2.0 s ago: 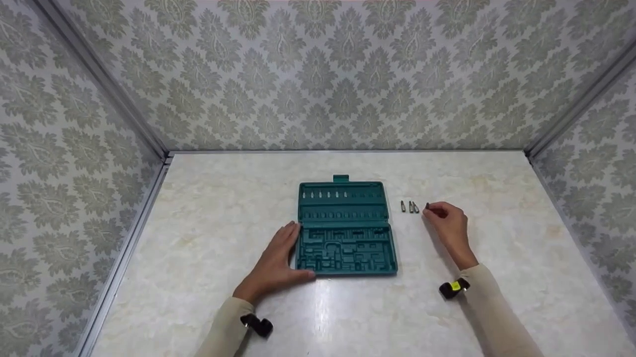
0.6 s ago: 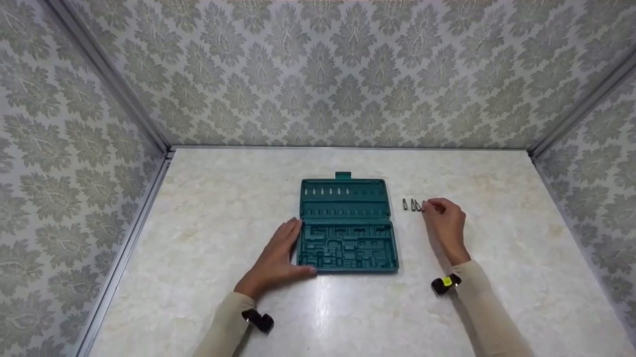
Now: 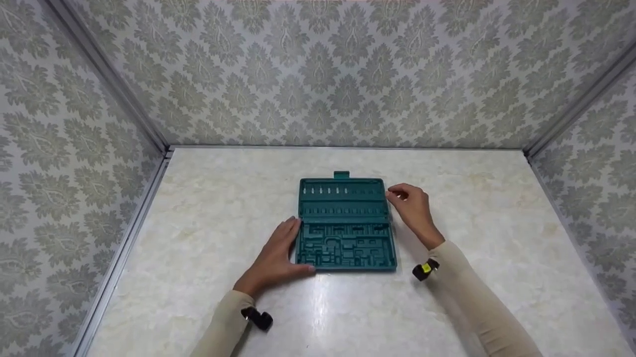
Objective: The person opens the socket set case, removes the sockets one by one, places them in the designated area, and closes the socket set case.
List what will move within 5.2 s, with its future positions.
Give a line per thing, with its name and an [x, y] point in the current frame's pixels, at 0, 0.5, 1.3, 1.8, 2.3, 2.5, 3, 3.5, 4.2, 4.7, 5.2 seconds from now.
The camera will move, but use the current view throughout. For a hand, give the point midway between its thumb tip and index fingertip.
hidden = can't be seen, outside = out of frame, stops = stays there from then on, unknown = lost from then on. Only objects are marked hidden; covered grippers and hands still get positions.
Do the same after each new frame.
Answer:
small silver bit socket: [346, 190] [346, 190] [345, 190] [345, 190] [345, 190] [345, 188] [365, 176] [395, 176] [422, 190] [429, 199] [425, 204]
right hand: [381, 190] [354, 187] [340, 186] [339, 185] [340, 186] [340, 184] [359, 173] [389, 176] [414, 188] [422, 196] [419, 199]

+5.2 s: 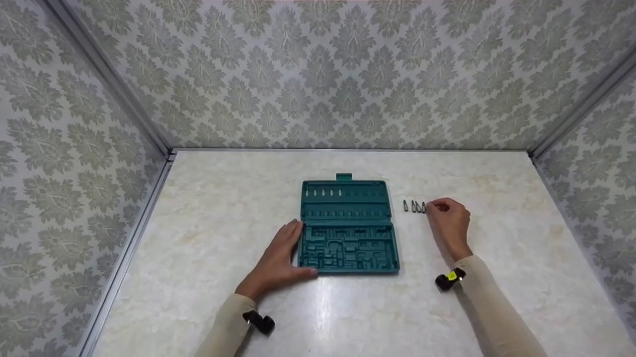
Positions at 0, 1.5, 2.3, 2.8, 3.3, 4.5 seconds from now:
small silver bit socket: [340, 192] [340, 192] [340, 192] [340, 192] [340, 192] [352, 180]
right hand: [422, 201] [378, 190] [337, 190] [332, 190] [332, 190] [346, 179]

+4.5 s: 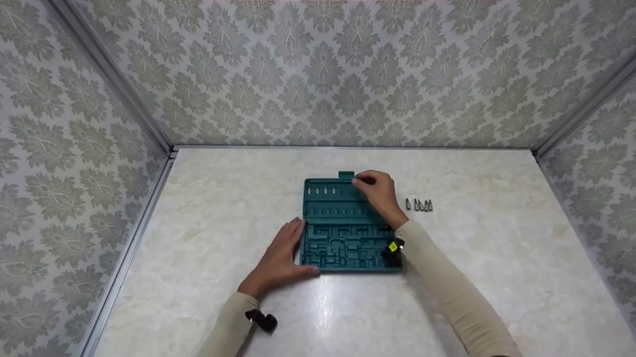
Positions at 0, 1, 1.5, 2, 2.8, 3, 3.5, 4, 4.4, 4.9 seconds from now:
small silver bit socket: [355, 178] [414, 188] [435, 195] [439, 201] [436, 204] stops
right hand: [348, 178] [406, 187] [425, 194] [431, 200] [429, 202] [429, 202] [403, 198] [370, 192] [346, 190] [328, 189]

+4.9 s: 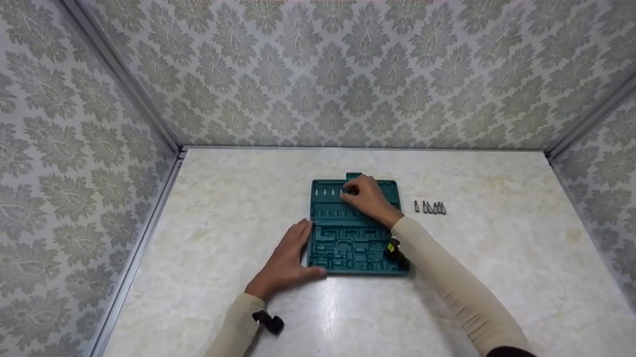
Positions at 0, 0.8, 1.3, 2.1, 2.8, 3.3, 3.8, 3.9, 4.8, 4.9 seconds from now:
small silver bit socket: [342, 192] [341, 191] [342, 188] [381, 182] [428, 195] [451, 205] stops
right hand: [335, 190] [334, 190] [335, 187] [374, 183] [420, 195] [442, 203] [443, 209] [443, 208] [443, 203] [443, 202]

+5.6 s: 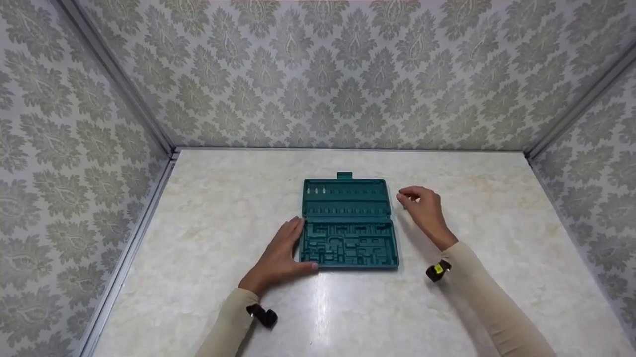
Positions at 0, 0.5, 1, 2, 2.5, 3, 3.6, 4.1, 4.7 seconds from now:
small silver bit socket: [324, 190] [324, 190] [324, 190] [325, 189] [324, 189] [325, 189] [346, 176] [381, 181] [417, 190]
right hand: [392, 192] [355, 190] [329, 189] [318, 186] [318, 186] [318, 187] [340, 176] [375, 182] [409, 190]

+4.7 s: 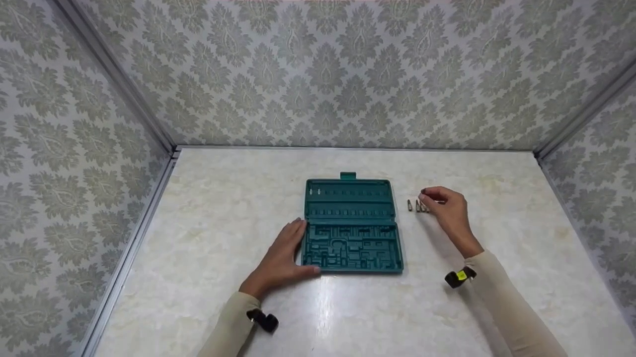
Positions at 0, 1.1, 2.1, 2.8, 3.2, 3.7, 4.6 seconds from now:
small silver bit socket: [422, 192] [448, 208] [445, 207] [452, 209] stops
right hand: [414, 192] [440, 207] [438, 200] [396, 196] [375, 193] [343, 192] [313, 188]

